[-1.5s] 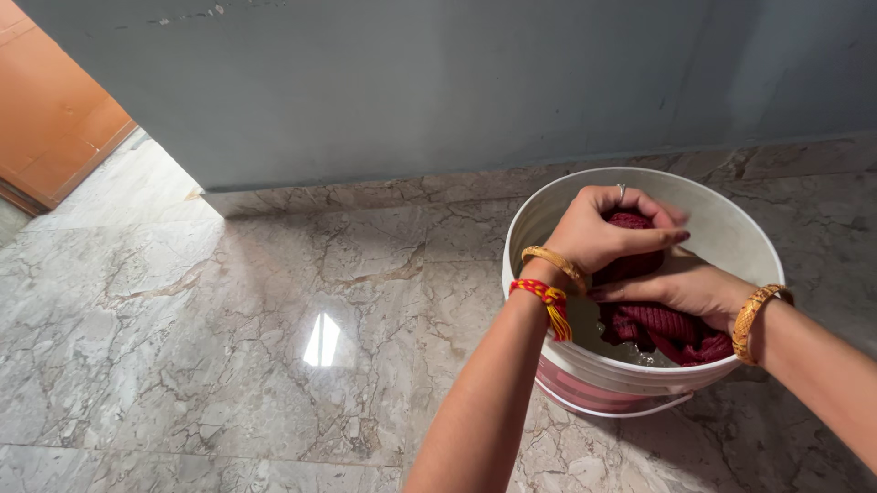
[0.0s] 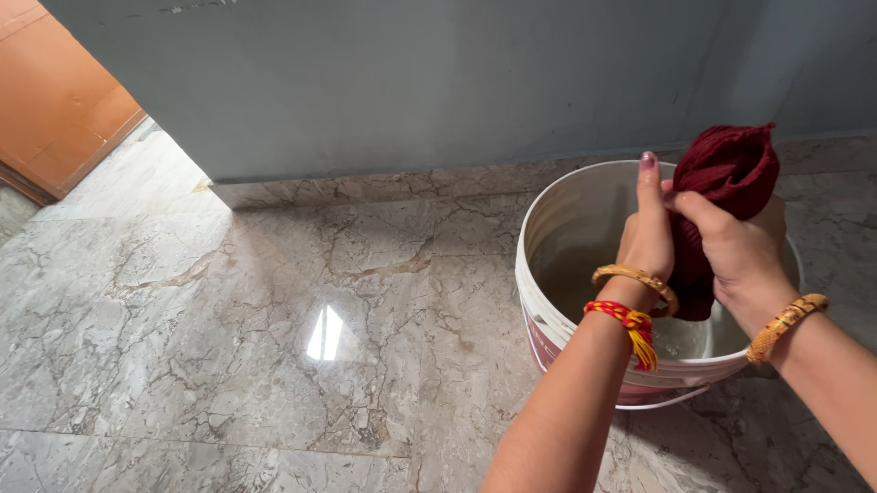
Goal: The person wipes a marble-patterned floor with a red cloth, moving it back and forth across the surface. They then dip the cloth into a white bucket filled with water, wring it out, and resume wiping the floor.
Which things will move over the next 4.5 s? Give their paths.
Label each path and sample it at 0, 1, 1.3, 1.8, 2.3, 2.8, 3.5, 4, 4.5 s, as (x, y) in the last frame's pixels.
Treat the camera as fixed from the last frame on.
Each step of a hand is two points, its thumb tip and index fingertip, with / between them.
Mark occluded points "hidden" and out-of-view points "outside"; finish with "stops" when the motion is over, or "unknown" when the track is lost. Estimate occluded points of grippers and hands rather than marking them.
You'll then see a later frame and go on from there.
dark red cloth: (710, 199) (737, 161) (703, 162) (681, 189) (683, 195) (674, 230) (674, 280) (669, 321) (716, 240)
white bucket with red label: (644, 294) (644, 294) (644, 294) (644, 294) (644, 294) (644, 294) (644, 294) (644, 294) (664, 304)
left hand: (638, 163)/(676, 191) (596, 174)/(633, 199) (616, 165)/(628, 170) (629, 191)/(645, 197) (618, 157)/(668, 179) (657, 196)/(672, 211) (717, 191)/(689, 186) (655, 188)/(646, 199) (621, 171)/(577, 170)
right hand: (672, 196)/(678, 183) (704, 148)/(713, 147) (667, 166)/(679, 152) (642, 217)/(657, 196) (643, 226)/(652, 183) (652, 258)/(659, 237) (645, 244)/(653, 213) (646, 258)/(662, 238) (679, 253)/(719, 216)

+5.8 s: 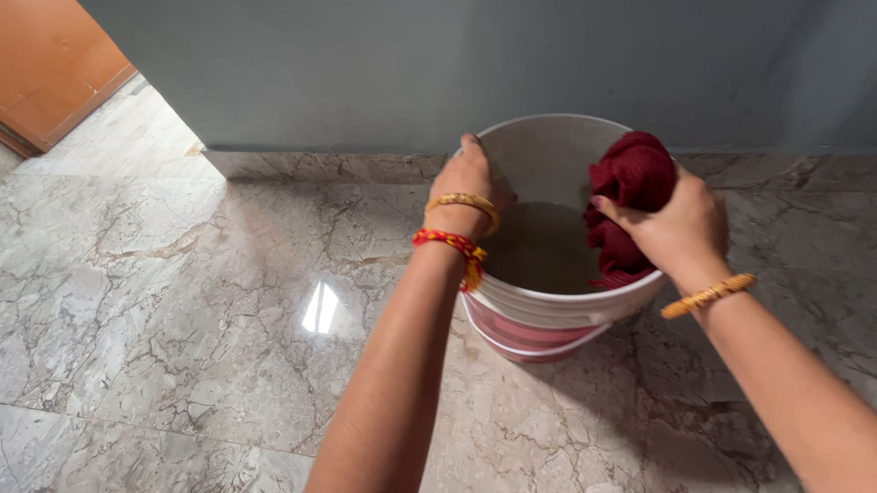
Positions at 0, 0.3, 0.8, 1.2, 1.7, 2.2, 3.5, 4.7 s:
dark red cloth: (630, 199) (586, 178) (580, 163) (660, 125) (729, 185) (746, 381) (755, 393) (728, 206)
white bucket with red label: (555, 244) (524, 232) (499, 217) (493, 188) stops
left hand: (511, 196)/(472, 147) (480, 182)/(450, 129) (496, 176)/(460, 137) (595, 165)/(590, 107) (640, 157)/(619, 141) (704, 337)/(700, 338) (706, 356)/(694, 342) (599, 145)/(604, 143)
right hand: (597, 207)/(633, 177) (560, 195)/(603, 167) (553, 176)/(596, 148) (619, 121)/(641, 112) (760, 175)/(782, 123) (790, 221)/(783, 202) (743, 346)/(752, 341) outside

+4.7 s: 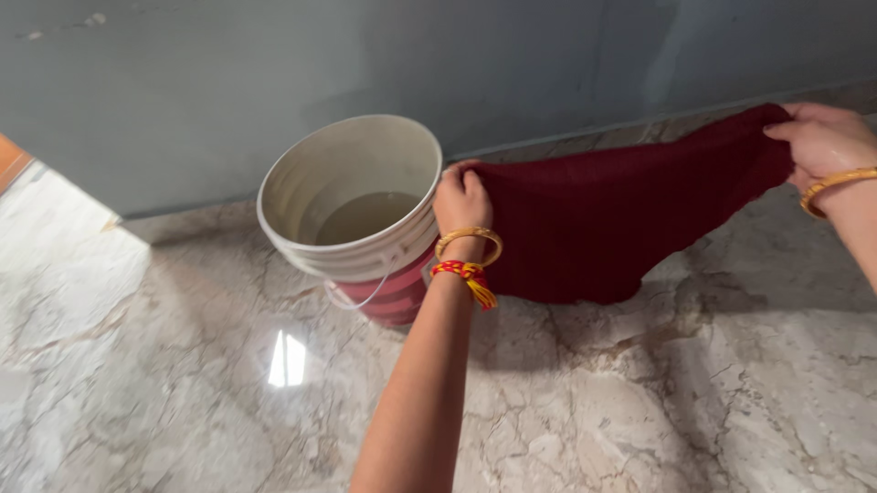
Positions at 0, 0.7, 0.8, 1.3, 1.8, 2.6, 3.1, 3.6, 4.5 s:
dark red cloth: (603, 212) (600, 262) (603, 259) (640, 251) (679, 224) (610, 222) (555, 218) (569, 242) (588, 282)
left hand: (467, 168)/(474, 163) (578, 289)/(558, 259) (590, 276)/(568, 245) (630, 241)/(603, 212) (674, 218)/(659, 191) (597, 216)/(592, 187) (541, 208)/(525, 182) (561, 236)/(545, 207) (583, 277)/(568, 247)
right hand: (776, 123)/(770, 110) (645, 260)/(658, 231) (622, 253)/(645, 228) (644, 231)/(669, 204) (690, 200)/(692, 179) (611, 199)/(626, 181) (552, 201)/(562, 182) (575, 231)/(579, 209) (598, 278)/(603, 255)

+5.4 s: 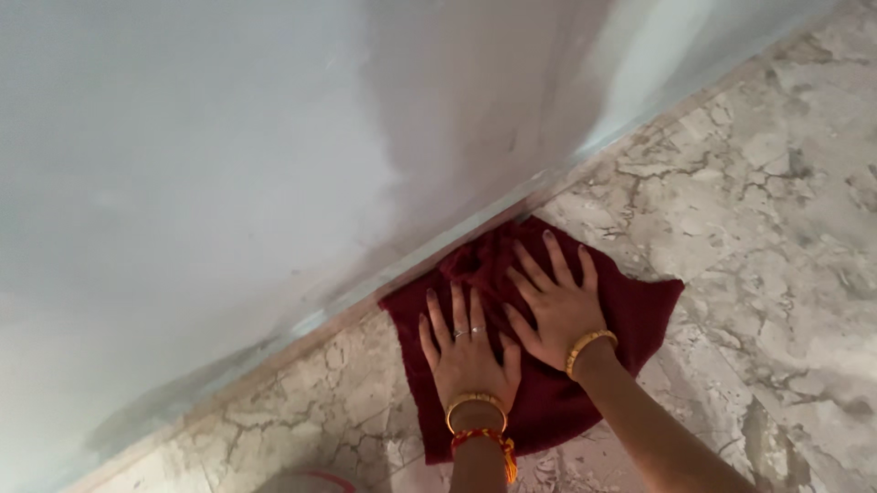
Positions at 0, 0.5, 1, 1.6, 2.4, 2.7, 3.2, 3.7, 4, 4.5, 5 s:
dark red cloth: (514, 336) (526, 327) (528, 337) (563, 373) (522, 259) (520, 202) (496, 323) (482, 443) (475, 421) (446, 362) (444, 340)
left hand: (504, 335)/(468, 286) (514, 324)/(476, 282) (529, 332)/(492, 290) (563, 378)/(524, 332) (524, 256)/(485, 223) (515, 203)/(489, 163) (483, 329)/(469, 278) (464, 454)/(431, 402) (453, 438)/(416, 395) (432, 378)/(389, 345) (426, 349)/(388, 322)
right hand: (513, 311)/(516, 270) (522, 300)/(521, 262) (537, 317)/(531, 276) (566, 359)/(559, 317) (525, 238)/(516, 204) (524, 186)/(523, 153) (496, 310)/(505, 269) (470, 429)/(467, 379) (453, 412)/(443, 361) (432, 352)/(420, 312) (428, 326)/(414, 292)

